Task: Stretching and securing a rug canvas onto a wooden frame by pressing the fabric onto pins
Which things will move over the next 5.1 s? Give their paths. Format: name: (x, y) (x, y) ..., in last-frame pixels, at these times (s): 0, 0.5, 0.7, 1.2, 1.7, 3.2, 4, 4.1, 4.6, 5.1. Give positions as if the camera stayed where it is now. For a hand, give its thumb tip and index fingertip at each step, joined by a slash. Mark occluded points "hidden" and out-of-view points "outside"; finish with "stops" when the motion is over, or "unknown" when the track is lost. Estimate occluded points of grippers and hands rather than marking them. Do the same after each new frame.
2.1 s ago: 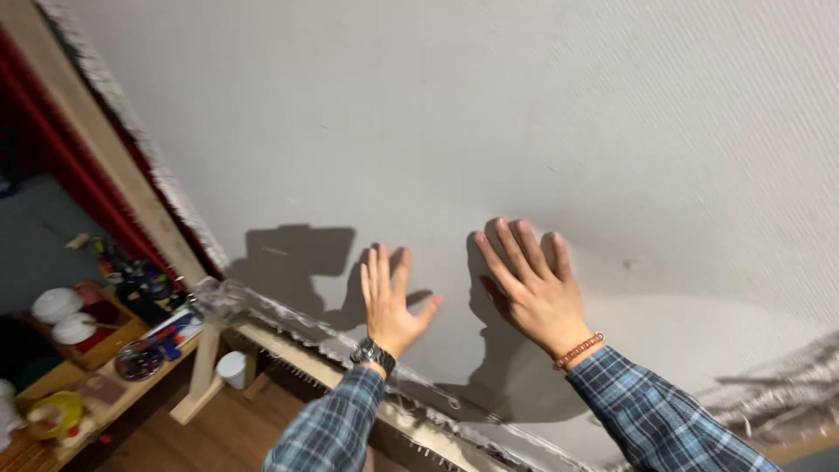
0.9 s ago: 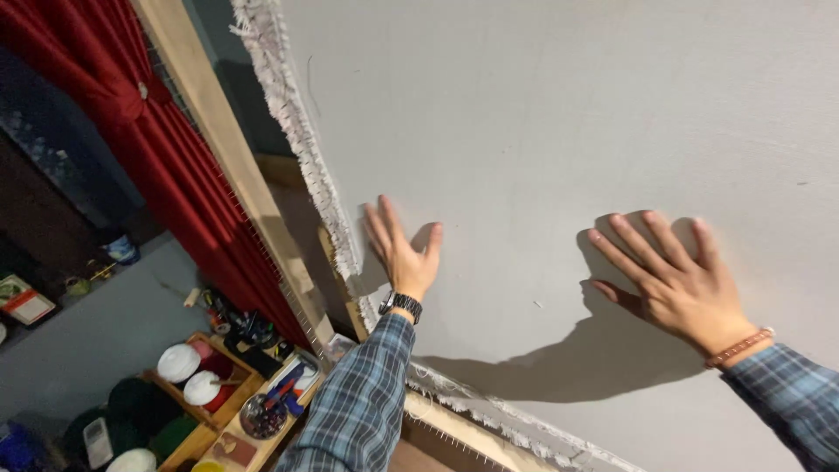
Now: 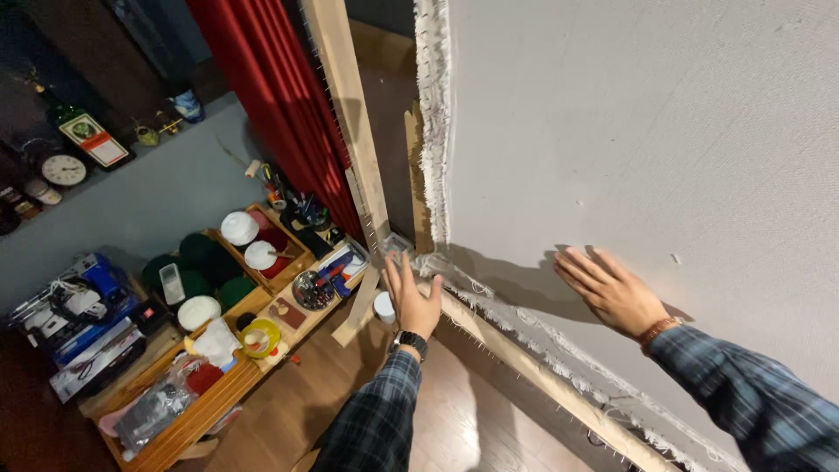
left hand: (439, 279)/(403, 252) (420, 283)/(386, 259) (424, 276)/(391, 249) (514, 162)/(477, 108) (690, 97)/outside outside outside outside outside outside
right hand: (587, 298)/(560, 269) (575, 287)/(548, 261) (577, 290)/(548, 264) (699, 159)/(726, 80) outside outside outside outside outside outside

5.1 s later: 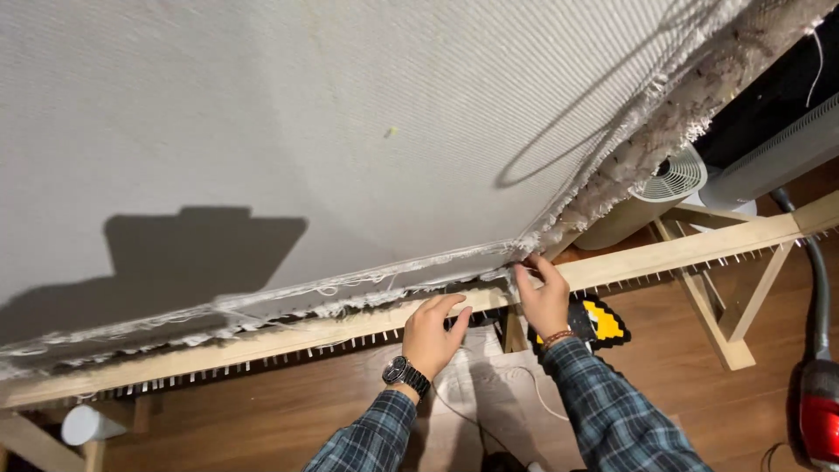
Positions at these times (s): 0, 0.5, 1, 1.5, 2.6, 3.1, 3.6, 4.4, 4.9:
grey-white rug canvas with frayed edges: (302, 151) (346, 167) (319, 161) (300, 161) (313, 155) (309, 163) (299, 151) (306, 165) (308, 169)
left hand: (467, 309)/(466, 300) (495, 278)/(488, 277) (496, 280)/(491, 284) (502, 282)/(497, 291) (504, 281)/(501, 285) (500, 273)/(494, 279) (493, 282)/(484, 272) (492, 279)/(481, 290) (487, 279)/(479, 296)
right hand: (520, 270)/(524, 258) (516, 267)/(516, 265) (515, 277)/(520, 274) (521, 278)/(522, 271) (518, 274)/(521, 267) (519, 278)/(521, 270) (484, 275)/(487, 253) (508, 290)/(508, 286) (508, 288)/(504, 286)

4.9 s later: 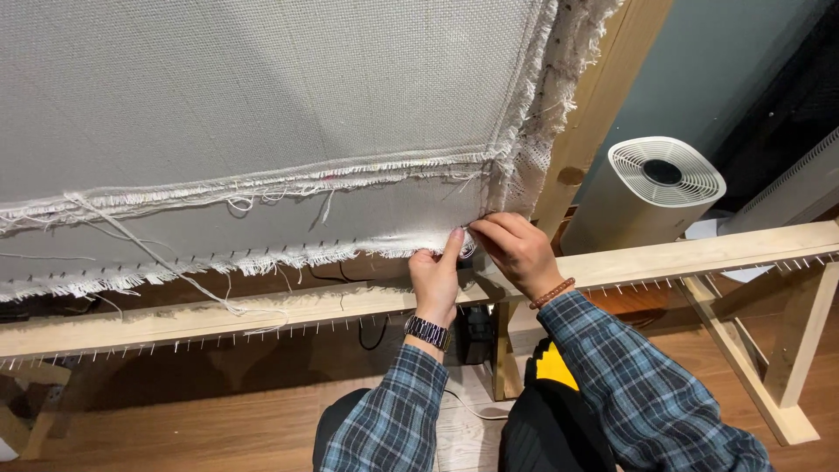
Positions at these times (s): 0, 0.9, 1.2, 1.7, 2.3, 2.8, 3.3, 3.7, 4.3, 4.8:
grey-white rug canvas with frayed edges: (275, 131) (292, 125) (284, 120) (272, 139) (274, 147) (278, 151) (287, 151) (284, 146) (276, 153) (277, 154)
left hand: (458, 236)/(447, 260) (460, 238)/(451, 266) (456, 238)/(455, 254) (454, 234)/(455, 249) (449, 232)/(441, 244) (444, 237)/(434, 266) (443, 242)/(436, 271) (443, 242)/(445, 263) (439, 227)/(427, 244) (432, 238)/(425, 252)
right hand: (480, 231)/(475, 227) (481, 225)/(475, 224) (473, 228)/(472, 223) (463, 234)/(459, 230) (463, 233)/(458, 231) (467, 232)/(460, 230) (466, 233)/(457, 232) (468, 237)/(457, 233) (449, 238)/(444, 232) (445, 235)/(438, 232)

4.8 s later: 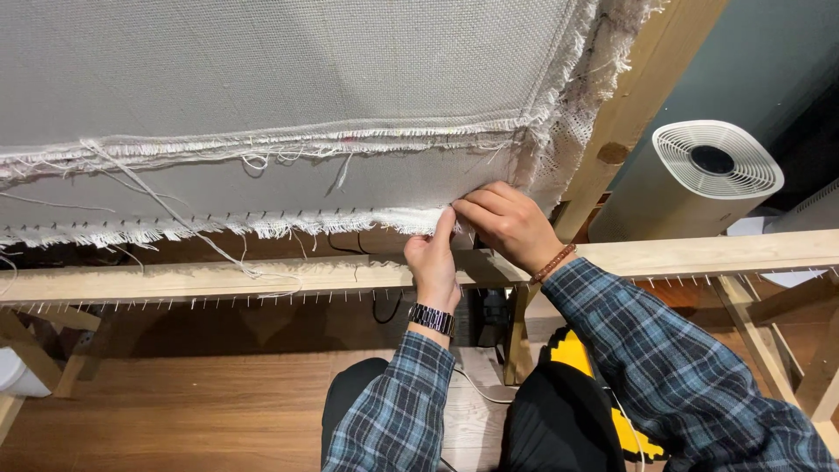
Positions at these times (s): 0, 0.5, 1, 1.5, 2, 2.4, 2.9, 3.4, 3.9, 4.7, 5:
grey-white rug canvas with frayed edges: (295, 111) (293, 114) (288, 120) (283, 120) (282, 121) (279, 134) (272, 134) (276, 134) (294, 130) (289, 126) (265, 126)
left hand: (453, 212)/(445, 227) (446, 216)/(434, 242) (446, 215)/(435, 242) (448, 216)/(445, 247) (449, 207)/(442, 229) (430, 205)/(423, 220) (426, 208)/(416, 235) (423, 214)/(412, 245) (423, 218)/(421, 241) (420, 210)/(423, 226) (387, 207)/(390, 223)
right hand: (468, 209)/(460, 206) (466, 208)/(460, 206) (468, 209)/(460, 206) (467, 208)/(456, 207) (460, 208)/(453, 205) (439, 212)/(436, 209) (438, 211)/(434, 209) (437, 211)/(433, 207) (440, 211)/(435, 205) (422, 209)/(411, 190) (432, 175)/(419, 135)

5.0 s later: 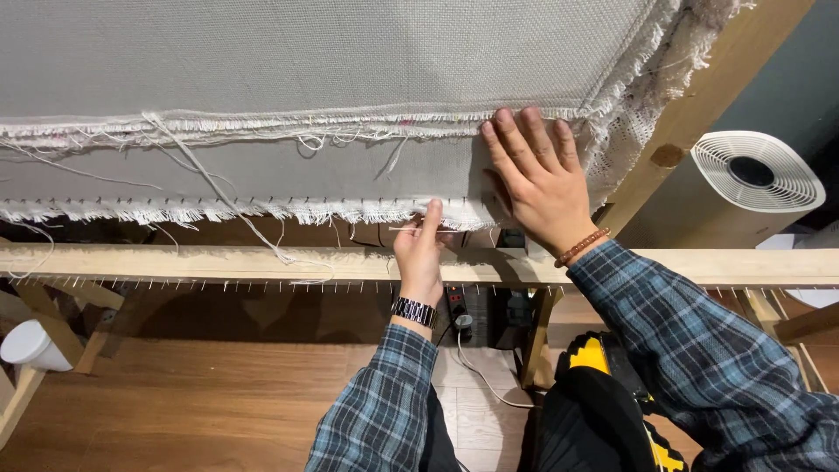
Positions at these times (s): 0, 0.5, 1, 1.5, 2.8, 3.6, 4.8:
left hand: (439, 197)/(436, 214) (450, 194)/(437, 208) (444, 206)/(442, 217) (443, 216)/(445, 223) (437, 149)/(442, 153) unknown
right hand: (489, 166)/(483, 125) (468, 201)/(461, 184) (456, 206)/(455, 203) (459, 204)/(456, 203) (450, 41)/outside unknown

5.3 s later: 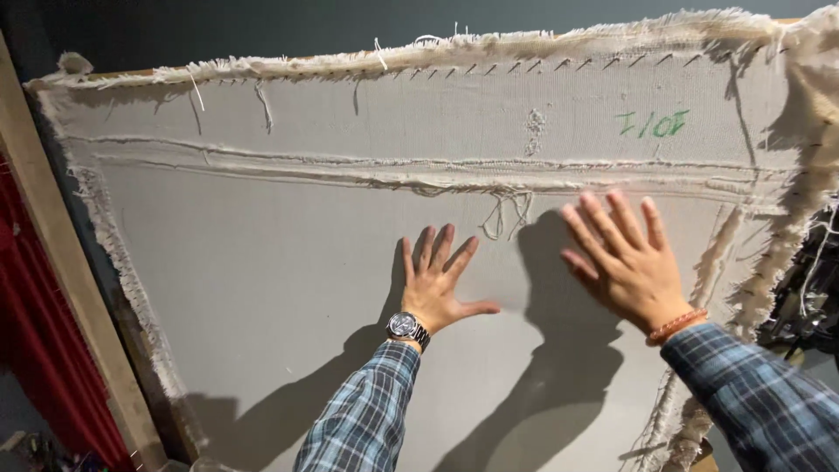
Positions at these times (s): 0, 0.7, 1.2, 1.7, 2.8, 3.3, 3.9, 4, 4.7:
grey-white rug canvas with frayed edges: (426, 269) (426, 269) (426, 269) (426, 269) outside outside stops
left hand: (495, 312)/(477, 239) (497, 424)/(527, 391) outside/(472, 454) outside outside stops
right hand: (566, 255)/(560, 210) (542, 436)/(526, 411) outside outside outside outside outside outside outside

